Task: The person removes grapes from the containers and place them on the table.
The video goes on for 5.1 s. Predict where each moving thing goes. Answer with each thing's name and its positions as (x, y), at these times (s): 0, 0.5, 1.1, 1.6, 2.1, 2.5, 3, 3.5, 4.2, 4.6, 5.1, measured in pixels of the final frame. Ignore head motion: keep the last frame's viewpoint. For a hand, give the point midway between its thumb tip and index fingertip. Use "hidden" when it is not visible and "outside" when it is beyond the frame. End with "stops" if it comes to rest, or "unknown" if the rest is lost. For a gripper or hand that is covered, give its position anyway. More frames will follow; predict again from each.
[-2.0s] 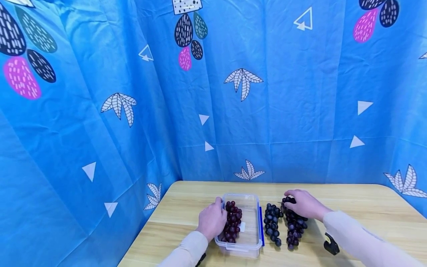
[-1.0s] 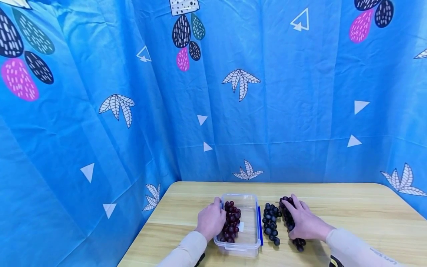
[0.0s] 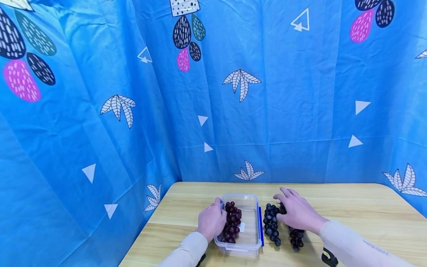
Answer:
right hand: (273, 207) (252, 201) (236, 203) (231, 204) (229, 211) (224, 210) (225, 210) (226, 211) (226, 209) (228, 207) (230, 207)

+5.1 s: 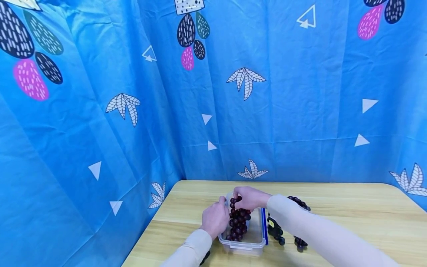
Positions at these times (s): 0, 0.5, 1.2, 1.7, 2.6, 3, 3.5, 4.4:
red grape bunch: (239, 220) (244, 217) (256, 208) (269, 203) (317, 215) (338, 225) (356, 238) (334, 224)
right hand: (233, 206) (238, 202) (251, 192) (265, 188) (307, 198) (329, 207) (342, 216) (323, 203)

